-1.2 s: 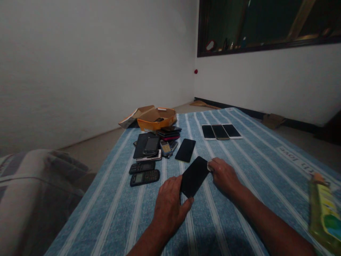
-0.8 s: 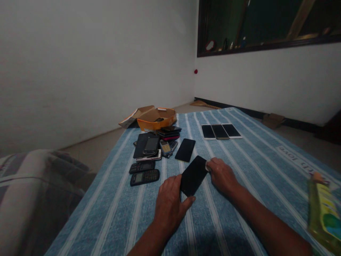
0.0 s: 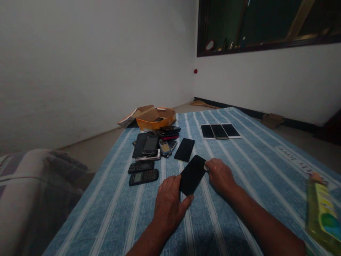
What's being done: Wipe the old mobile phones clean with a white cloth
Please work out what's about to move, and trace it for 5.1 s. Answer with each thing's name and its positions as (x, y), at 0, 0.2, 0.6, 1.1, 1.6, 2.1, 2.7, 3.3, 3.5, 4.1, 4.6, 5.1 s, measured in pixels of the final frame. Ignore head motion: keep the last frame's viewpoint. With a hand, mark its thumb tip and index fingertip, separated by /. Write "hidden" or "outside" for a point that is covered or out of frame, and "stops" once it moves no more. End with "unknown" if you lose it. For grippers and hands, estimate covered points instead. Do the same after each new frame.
small white cloth: (206, 166) (206, 167) (204, 165) (196, 160) (199, 160) (200, 158) (201, 157) (201, 157) (203, 156) (193, 161) (192, 162) (182, 172)
right hand: (211, 169)/(206, 170) (211, 169)/(206, 171) (210, 167)/(203, 169) (202, 161)/(194, 162) (202, 162)/(198, 163) (204, 160)/(199, 160) (204, 159)/(197, 159) (204, 158)/(197, 158) (206, 158)/(202, 160) (198, 163)/(190, 163) (196, 165)/(188, 165) (187, 173)/(178, 173)

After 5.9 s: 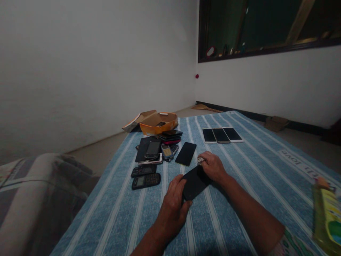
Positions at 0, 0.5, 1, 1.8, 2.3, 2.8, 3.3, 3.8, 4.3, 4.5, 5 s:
small white cloth: (201, 160) (206, 157) (185, 176) (201, 162) (207, 158) (206, 159) (206, 162) (208, 164) (208, 165) (208, 166) (211, 162)
left hand: (184, 200)/(187, 181) (184, 200)/(188, 181) (185, 199)/(189, 180) (184, 201)/(188, 182) (184, 200)/(188, 182) (184, 201)/(185, 182) (185, 202)/(185, 182) (185, 203)/(185, 182) (188, 201)/(187, 183) (189, 200)/(187, 183) (192, 198)/(187, 190)
right hand: (204, 162)/(197, 162) (208, 159)/(202, 159) (190, 179)/(181, 177) (204, 164)/(197, 164) (208, 161)/(202, 159) (207, 162)/(202, 161) (209, 165)/(205, 159) (211, 167)/(208, 163) (212, 168)/(210, 167) (213, 169)/(210, 168) (213, 164)/(210, 156)

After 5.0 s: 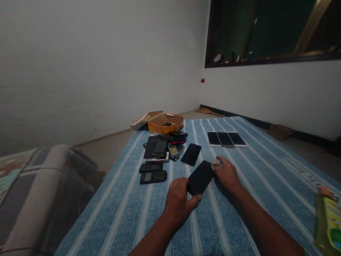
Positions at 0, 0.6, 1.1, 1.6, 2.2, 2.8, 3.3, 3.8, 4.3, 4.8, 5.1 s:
small white cloth: (216, 164) (200, 175) (197, 182) (190, 200) (207, 177) (200, 180) (199, 182) (204, 176) (197, 182) stops
left hand: (196, 196)/(192, 187) (196, 193)/(192, 188) (195, 192)/(192, 188) (186, 198)/(191, 185) (193, 198)/(192, 186) (190, 199)/(191, 184) (188, 202)/(188, 185) stops
right hand: (217, 165)/(215, 158) (204, 179)/(198, 168) (202, 187)/(193, 177) (197, 206)/(185, 197) (213, 182)/(205, 171) (206, 189)/(196, 180) (205, 189)/(194, 183) (211, 183)/(202, 179) (204, 188)/(194, 185) (204, 192)/(194, 188) (204, 191)/(194, 187)

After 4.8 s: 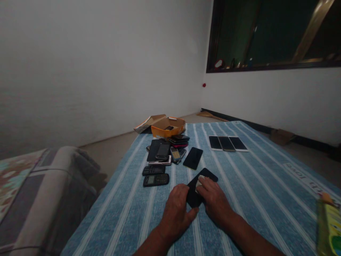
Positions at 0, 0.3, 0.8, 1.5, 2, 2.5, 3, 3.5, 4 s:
small white cloth: (199, 183) (199, 183) (198, 184) (195, 187) (199, 179) (194, 176) (194, 177) (191, 179) (199, 174)
left hand: (191, 207)/(192, 191) (191, 207)/(192, 191) (192, 207)/(193, 192) (192, 207)/(193, 195) (193, 209)/(193, 196) (191, 209)/(193, 190) (192, 208)/(197, 188) stops
right hand: (206, 195)/(196, 192) (206, 195)/(196, 190) (205, 198)/(194, 194) (202, 198)/(191, 194) (202, 187)/(194, 185) (198, 183)/(192, 185) (197, 179)/(194, 183) (195, 179)/(191, 182) (203, 174)/(200, 179)

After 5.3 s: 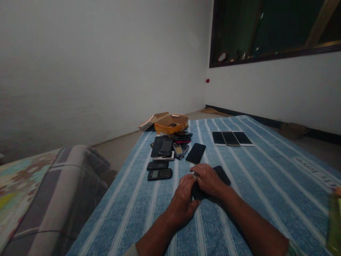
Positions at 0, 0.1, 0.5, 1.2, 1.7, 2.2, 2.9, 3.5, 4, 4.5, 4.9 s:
small white cloth: (193, 174) (196, 174) (194, 175) (204, 173) (193, 177) (194, 178) (195, 176) (209, 172) (212, 171) (207, 173) (211, 173)
right hand: (199, 176)/(191, 173) (200, 176)/(192, 173) (200, 176)/(191, 174) (206, 173)/(200, 174) (197, 180)/(187, 174) (196, 178)/(187, 176) (199, 177)/(190, 176) (213, 173)/(204, 174) (215, 173)/(206, 174) (210, 175)/(202, 175) (215, 175)/(206, 176)

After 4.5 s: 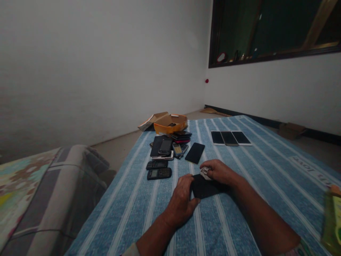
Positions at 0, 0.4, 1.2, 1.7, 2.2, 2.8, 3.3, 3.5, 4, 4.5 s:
black smartphone: (210, 185) (210, 184) (206, 183) (206, 183) (205, 182) stops
small white cloth: (206, 172) (209, 172) (205, 172) (201, 172) (219, 168) (215, 167) (216, 168) (214, 168) (213, 167) (213, 165)
right hand: (209, 174)/(201, 174) (213, 174)/(205, 175) (209, 174)/(202, 176) (207, 174)/(200, 176) (216, 168)/(216, 171) (212, 168)/(211, 168) (211, 168)/(212, 170) (211, 168)/(209, 168) (211, 167)/(207, 165) (210, 165)/(208, 162)

